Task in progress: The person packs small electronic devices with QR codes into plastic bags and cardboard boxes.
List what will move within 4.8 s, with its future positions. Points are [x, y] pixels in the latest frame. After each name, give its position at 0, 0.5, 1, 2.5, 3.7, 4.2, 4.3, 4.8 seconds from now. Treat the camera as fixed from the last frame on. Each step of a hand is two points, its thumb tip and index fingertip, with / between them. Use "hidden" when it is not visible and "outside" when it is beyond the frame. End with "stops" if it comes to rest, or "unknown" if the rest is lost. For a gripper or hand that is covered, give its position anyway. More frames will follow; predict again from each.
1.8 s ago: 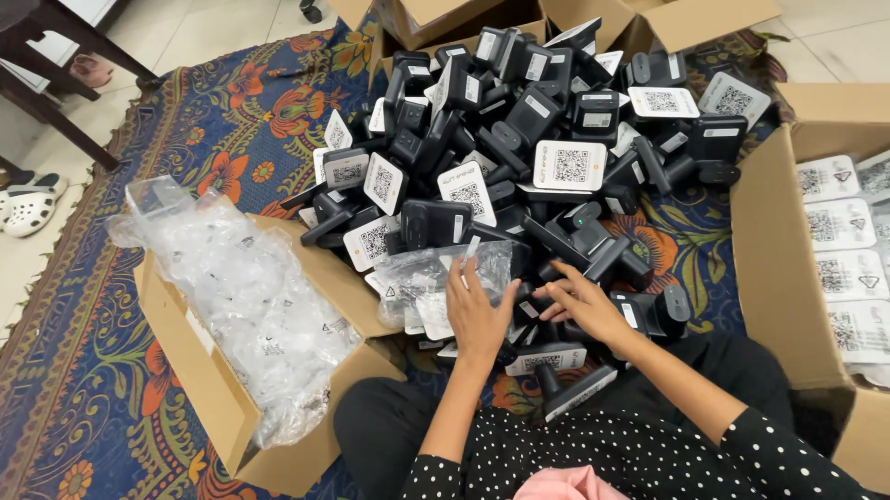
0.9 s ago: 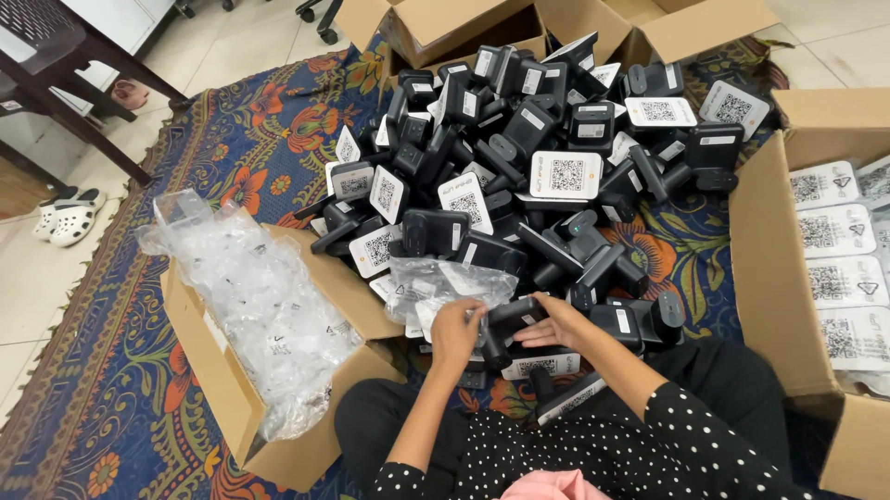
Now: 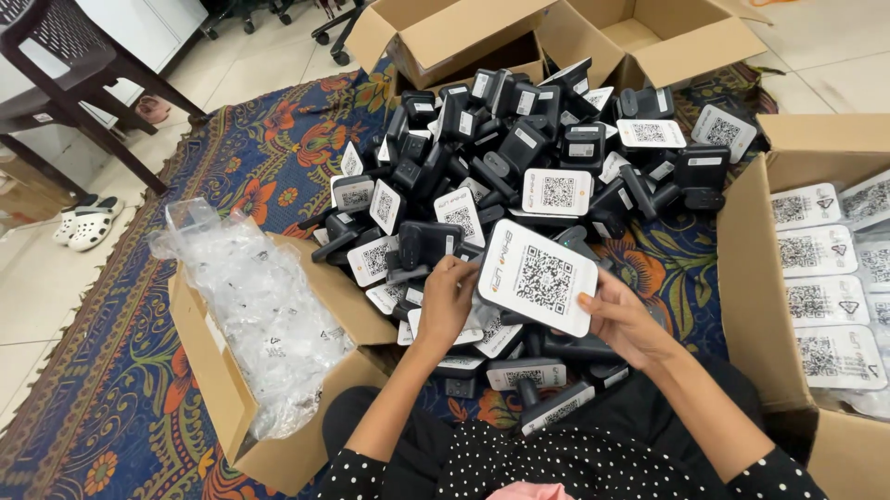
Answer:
black payment device with white QR face: [538, 278] [535, 306] [544, 302] [520, 268] [517, 333] [552, 318] [565, 316] [710, 237]
clear plastic bag: [448, 289] [466, 288] [479, 280] [523, 277] [514, 323] [550, 310] [563, 308] [713, 235]
left hand: [473, 274]/[478, 265] [502, 292]/[506, 269] [511, 292]/[519, 263] [567, 334]/[584, 308] [513, 298]/[502, 275] [542, 307]/[535, 284] [551, 301]/[546, 280] [675, 240]/[677, 233]
right hand: [581, 296]/[566, 266] [564, 322]/[556, 297] [571, 312]/[562, 291] [544, 295]/[528, 298] [517, 285]/[513, 297] [544, 273]/[546, 271] [555, 272]/[560, 270] [759, 284]/[780, 244]

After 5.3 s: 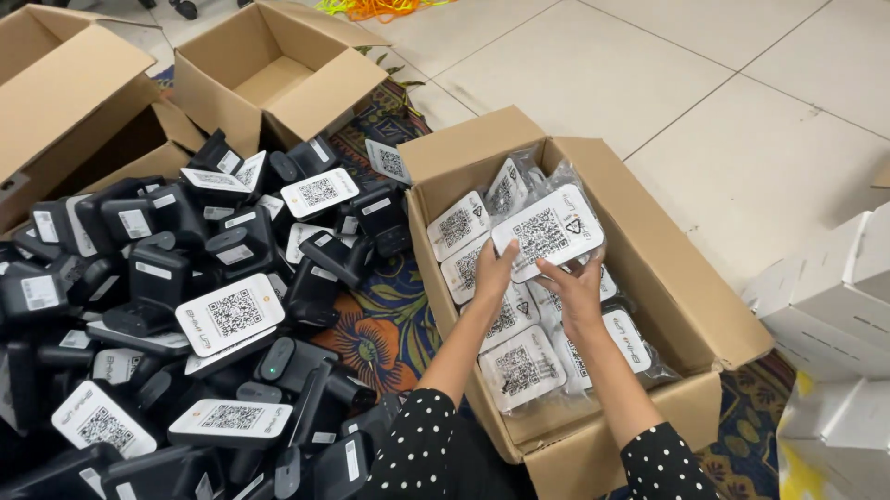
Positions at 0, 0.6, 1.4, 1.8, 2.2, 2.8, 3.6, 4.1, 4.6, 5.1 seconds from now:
black payment device with white QR face: [548, 233] [534, 241] [531, 234] [515, 241] [515, 241] [515, 241] [515, 241] [515, 241] hidden hidden
clear plastic bag: [551, 229] [536, 240] [532, 233] [517, 240] [517, 240] [517, 240] [517, 240] [517, 240] hidden hidden
black payment device with white QR face: [381, 218] [381, 218] [381, 218] [381, 218] [372, 223] [375, 257] [196, 449] outside [236, 490] [236, 490]
left hand: [516, 242]/[512, 236] [522, 282]/[525, 254] [492, 291]/[498, 260] [371, 296]/[371, 267] [395, 268]/[381, 238] [394, 295]/[372, 280] [264, 480]/[220, 481] outside outside outside
right hand: [539, 265]/[580, 229] [533, 267]/[573, 224] [523, 264]/[572, 226] [397, 294]/[392, 250] [418, 290]/[412, 264] [413, 293]/[413, 270] [246, 491]/[228, 433] outside/[192, 486] outside outside

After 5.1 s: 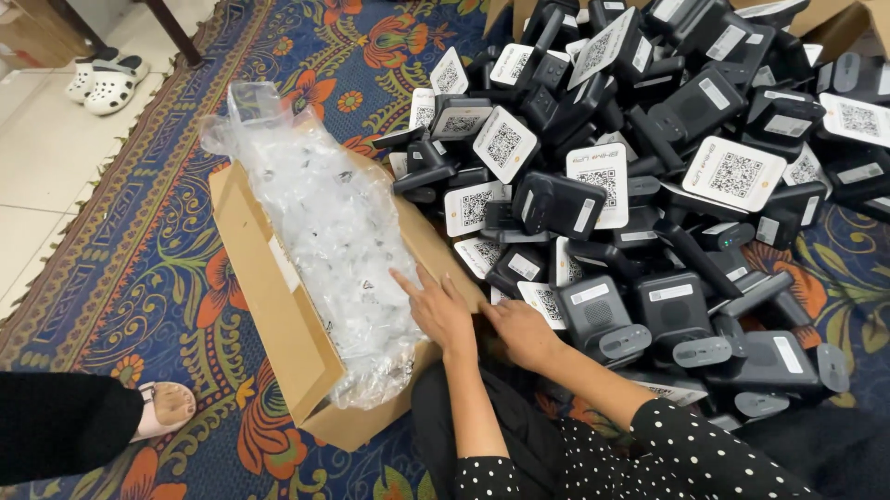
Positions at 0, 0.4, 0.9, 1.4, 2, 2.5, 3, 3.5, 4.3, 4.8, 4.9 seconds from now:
black payment device with white QR face: [676, 315] [676, 315] [676, 315] [676, 315] [676, 315] [676, 315] [676, 315] [676, 315] [676, 315] [657, 311] [657, 311]
clear plastic bag: hidden [522, 228] [685, 322] [616, 299] [636, 313] [631, 329] [634, 329] [635, 333] [592, 282] [572, 279] [567, 282]
left hand: [442, 276]/[415, 263] [524, 274]/[516, 250] [653, 343]/[634, 311] [552, 291]/[569, 291] [561, 288]/[555, 284] [557, 293]/[548, 303] [551, 284]/[550, 276] [546, 280]/[545, 275] [664, 335]/[630, 295] [608, 311]/[604, 308] [608, 315]/[605, 310]
right hand: [491, 337]/[475, 300] [541, 313]/[540, 274] [700, 346]/[691, 335] [705, 347]/[692, 364] [713, 350]/[700, 344] [751, 349]/[713, 325] [675, 412]/[671, 324] [705, 362]/[717, 314] [688, 353]/[688, 327] [644, 266]/[657, 287] [649, 267]/[668, 287]

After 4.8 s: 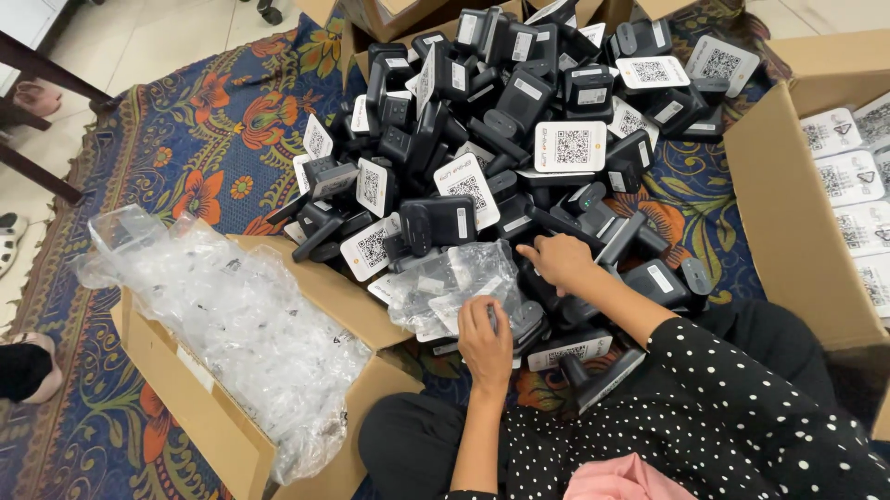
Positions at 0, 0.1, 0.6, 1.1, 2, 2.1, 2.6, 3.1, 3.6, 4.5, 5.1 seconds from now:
black payment device with white QR face: [548, 282] [548, 282] [571, 274] [610, 295] [633, 264] [646, 266] [603, 284] [622, 287] [591, 346] [619, 345] [588, 368]
clear plastic bag: [453, 287] [450, 292] [449, 293] [497, 278] [617, 251] [640, 270] [629, 314] [608, 292] [625, 351] [613, 324] [588, 343]
left hand: [494, 302]/[490, 301] [495, 305]/[490, 302] [493, 314]/[496, 290] [508, 280]/[518, 259] [659, 351]/[666, 327] [670, 376]/[689, 345] [684, 439]/[692, 422] [749, 396]/[827, 363] [657, 335]/[602, 323] [585, 280]/[598, 292] [582, 293]/[569, 289]
right hand: [517, 250]/[538, 262] [521, 248]/[547, 259] [582, 282]/[587, 269] [639, 309]/[613, 289] [652, 317]/[633, 300] [659, 310]/[637, 290] [637, 335]/[615, 316] [649, 338]/[636, 311] [641, 336]/[610, 321] [637, 319]/[629, 290] [620, 330]/[620, 290]

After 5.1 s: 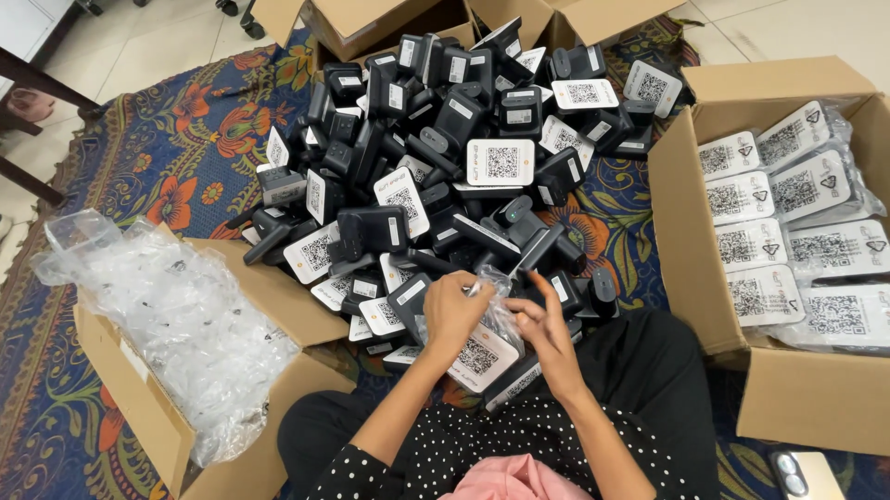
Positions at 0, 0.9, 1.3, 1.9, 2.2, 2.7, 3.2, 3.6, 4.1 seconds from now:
black payment device with white QR face: [480, 356] [543, 347] [612, 228] [876, 247] [843, 237] [796, 232] [833, 238] [833, 238] hidden
clear plastic bag: [487, 333] [534, 353] [618, 236] [875, 250] [846, 238] [799, 233] [837, 241] [837, 241] hidden
left hand: [491, 288]/[482, 284] [541, 327]/[515, 300] [572, 230]/[584, 231] [813, 265]/[793, 233] [802, 266]/[803, 228] [781, 278]/[768, 251] [622, 251]/[622, 218] [459, 280]/[452, 247] [316, 289]/[298, 276]
right hand: [515, 322]/[522, 285] [526, 295]/[543, 269] [697, 242]/[695, 214] outside [845, 259]/outside [790, 259]/[847, 238] [665, 237]/[687, 210] [475, 313]/[472, 277] [386, 327]/[375, 298]

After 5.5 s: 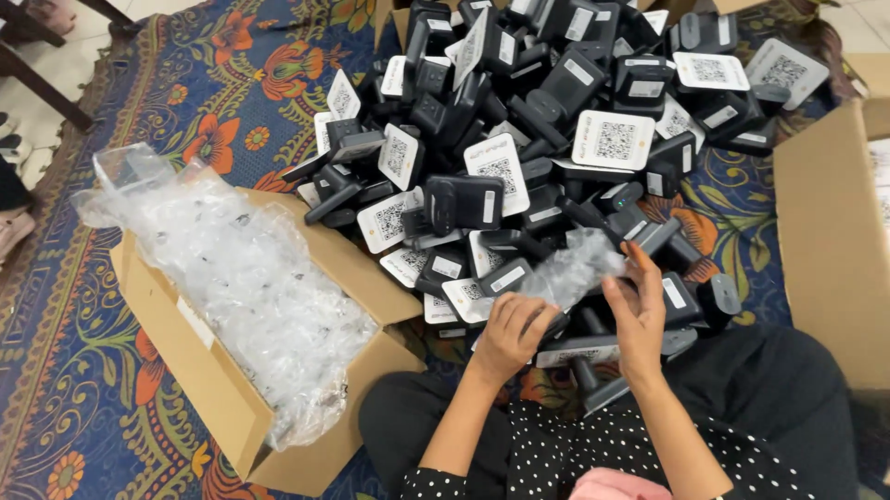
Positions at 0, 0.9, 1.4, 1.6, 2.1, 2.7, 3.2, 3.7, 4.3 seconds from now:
clear plastic bag: [572, 271] [556, 288] [553, 298] [559, 299] [539, 321] [547, 328] [522, 316] [501, 328] [483, 312]
left hand: [541, 321]/[551, 305] [504, 310]/[517, 292] [491, 286]/[488, 268] [519, 302]/[511, 281] [474, 281]/[480, 278] [472, 281]/[484, 277] [449, 280]/[454, 283] [406, 284]/[408, 281] [553, 318]/[513, 290]
right hand: [607, 280]/[628, 245] [584, 315]/[600, 291] [576, 323]/[580, 300] [579, 317]/[567, 307] [584, 322]/[575, 280] [587, 325]/[572, 301] [563, 362]/[580, 286] [577, 333]/[583, 278] [554, 350]/[561, 296]

